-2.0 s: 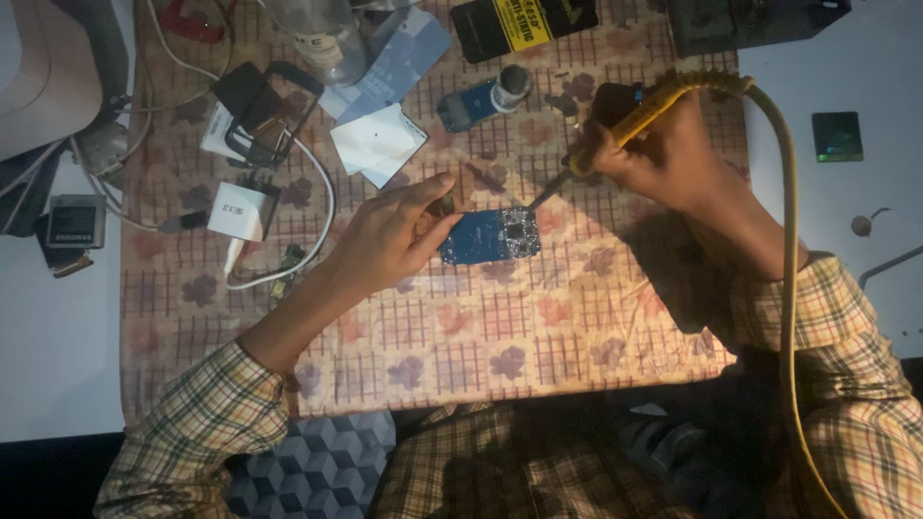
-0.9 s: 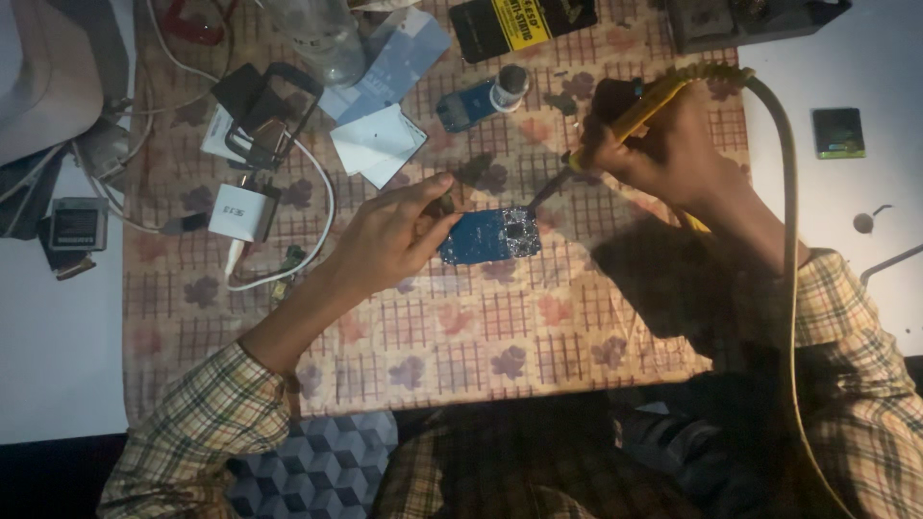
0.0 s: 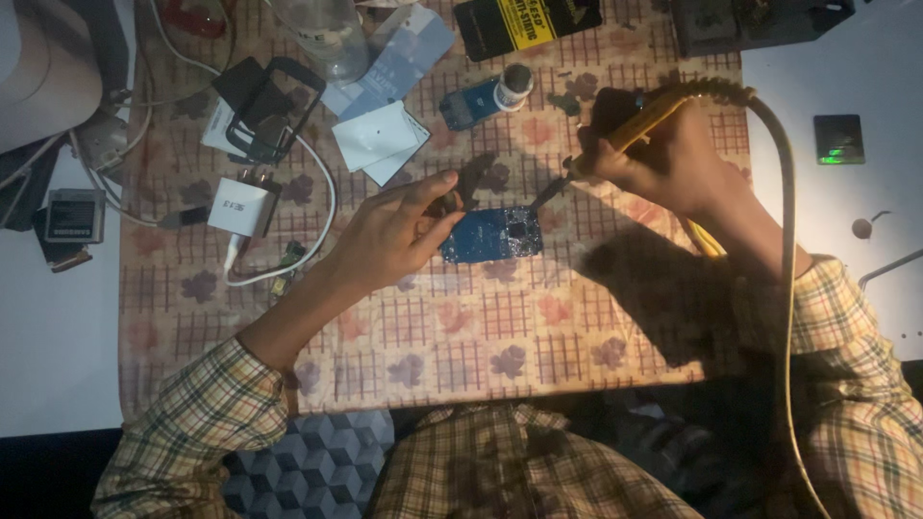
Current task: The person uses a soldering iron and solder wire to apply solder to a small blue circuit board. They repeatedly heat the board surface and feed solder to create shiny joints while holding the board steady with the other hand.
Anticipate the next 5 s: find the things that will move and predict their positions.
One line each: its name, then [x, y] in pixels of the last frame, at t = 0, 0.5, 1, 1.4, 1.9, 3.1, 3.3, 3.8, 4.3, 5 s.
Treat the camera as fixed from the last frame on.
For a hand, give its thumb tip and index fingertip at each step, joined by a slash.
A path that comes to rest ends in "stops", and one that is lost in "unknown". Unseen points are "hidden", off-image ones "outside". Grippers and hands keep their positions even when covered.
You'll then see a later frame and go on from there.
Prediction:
yellow soldering iron: [630, 133] [632, 133] [630, 116] [638, 112] [645, 112] [668, 47] [639, 70] [682, 56] [649, 107] [640, 116]
right hand: [587, 155]/[597, 156] [583, 155]/[597, 161] [599, 144]/[604, 119] [636, 139]/[606, 136] [644, 126]/[616, 126] [654, 42]/[648, 46] [625, 92]/[609, 70] [686, 58]/[667, 52] [634, 104]/[624, 112] [633, 117]/[624, 95]

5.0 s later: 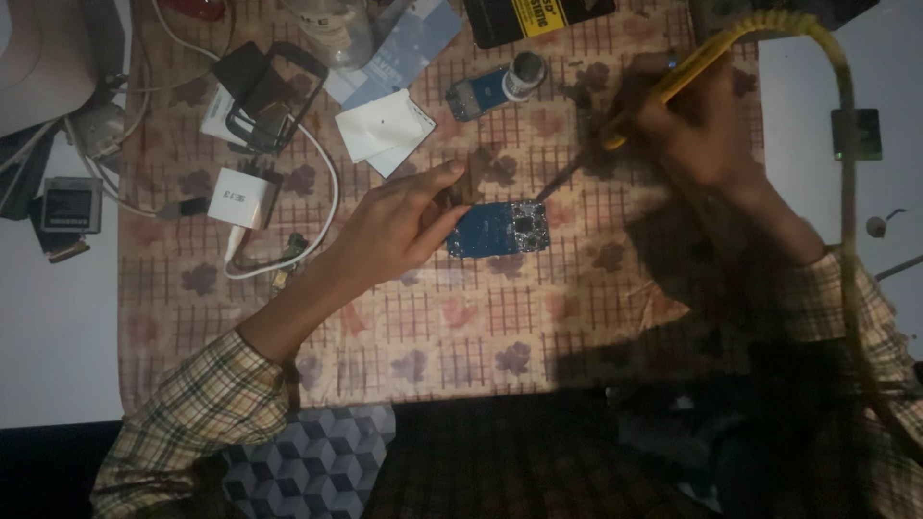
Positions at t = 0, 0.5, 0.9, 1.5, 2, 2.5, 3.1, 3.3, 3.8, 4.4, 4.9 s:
yellow soldering iron: [649, 107] [648, 108] [647, 113] [646, 131] [642, 131] [636, 132] [637, 131] stops
small black and yellow hand tool: [457, 192] [453, 192] [452, 195] [455, 194] [454, 197] [446, 211] [432, 184] [426, 183] [423, 178] [449, 194] [449, 194]
left hand: [464, 220]/[455, 163] [464, 219]/[457, 159] [463, 218]/[458, 162] [466, 217]/[460, 160] [471, 219]/[467, 164] [460, 229]/[469, 180] [444, 212]/[414, 156] [441, 205]/[405, 156] [444, 201]/[399, 152] [461, 217]/[446, 170] [457, 216]/[448, 167]
right hand: [642, 108]/[633, 85] [631, 112]/[646, 115] [642, 118]/[653, 71] [621, 146]/[636, 126] [618, 152]/[635, 135] [600, 148]/[614, 148] [609, 148]/[633, 150] [609, 141]/[623, 141] [616, 150]/[621, 131] [599, 143]/[610, 147] [616, 151]/[624, 143]

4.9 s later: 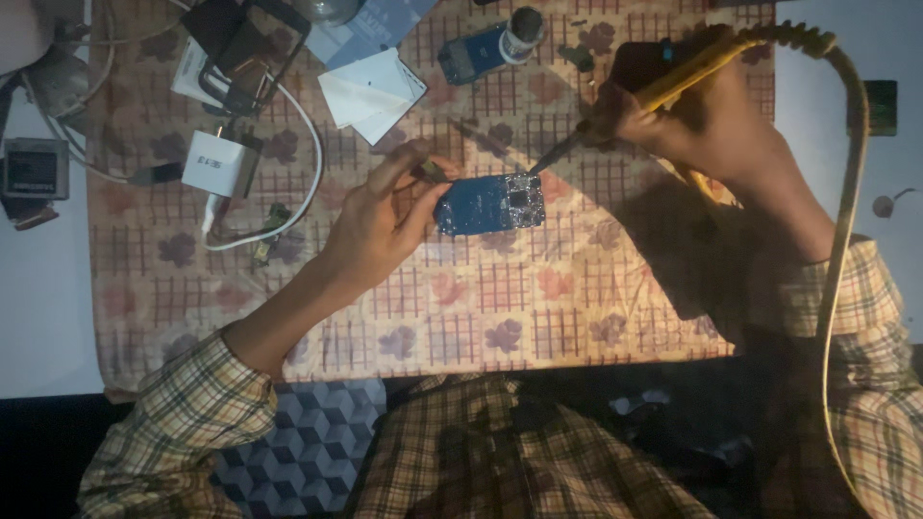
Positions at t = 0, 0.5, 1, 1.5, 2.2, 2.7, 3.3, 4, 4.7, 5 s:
right hand: [613, 126]/[623, 117] [641, 114]/[635, 81] [613, 107]/[624, 92] [600, 146]/[631, 141] [593, 139]/[623, 133] [598, 107]/[619, 118] [602, 107]/[615, 109] [605, 117]/[607, 106] [611, 121]/[626, 86] [605, 109]/[608, 84]

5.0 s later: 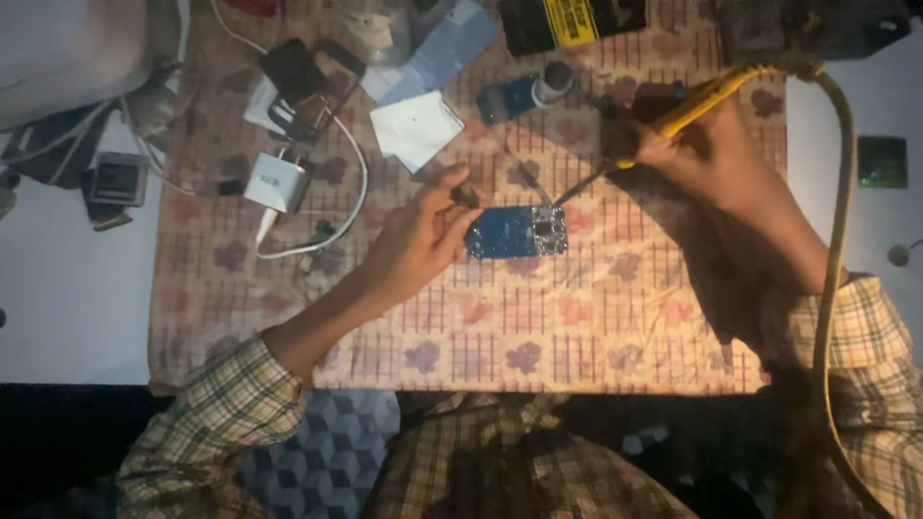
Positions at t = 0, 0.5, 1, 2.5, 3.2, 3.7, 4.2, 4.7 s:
yellow soldering iron: [665, 127] [666, 128] [701, 68] [672, 112] [659, 139] [650, 180] [651, 183] [653, 163]
right hand: [632, 147]/[635, 125] [630, 153]/[647, 148] [681, 79]/[677, 55] [656, 106]/[661, 93] [632, 130]/[625, 134] [608, 197]/[626, 165] [600, 187]/[615, 195] [613, 169]/[614, 178]

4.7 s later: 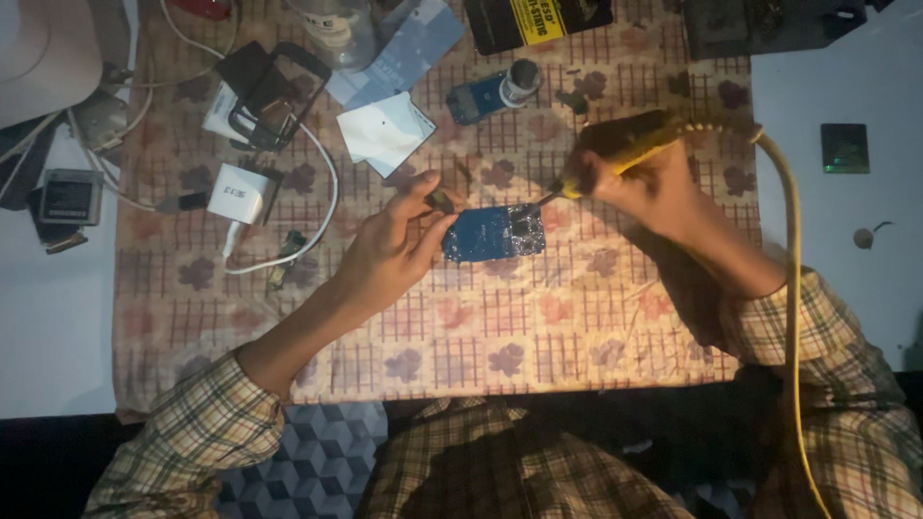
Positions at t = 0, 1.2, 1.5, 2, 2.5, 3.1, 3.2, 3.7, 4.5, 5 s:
yellow soldering iron: [619, 163] [626, 141] [626, 140] [625, 143] [625, 142] [625, 144] [625, 144] [621, 147] stops
right hand: [580, 170]/[582, 179] [585, 159]/[586, 157] [589, 159]/[591, 158] [583, 154]/[593, 166] [584, 155]/[588, 160] [584, 151]/[592, 165] [582, 152]/[592, 168] [577, 155]/[586, 168] [577, 165]/[580, 166] [577, 163]/[586, 173]

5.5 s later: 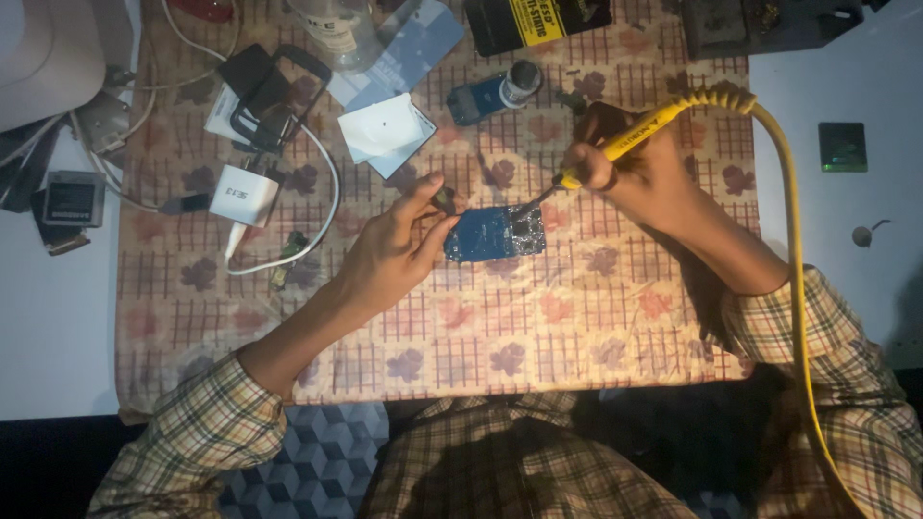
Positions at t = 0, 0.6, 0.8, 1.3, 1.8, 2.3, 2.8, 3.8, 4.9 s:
yellow soldering iron: [616, 148] [616, 144] [616, 145] [617, 144] [617, 145] [616, 144] [616, 144] [664, 103] [632, 90]
right hand: [577, 165]/[581, 165] [577, 161]/[582, 167] [575, 159]/[583, 165] [578, 158]/[585, 163] [583, 152]/[588, 166] [582, 155]/[589, 164] [582, 159]/[592, 162] [625, 102]/[614, 99] [608, 96]/[602, 83]

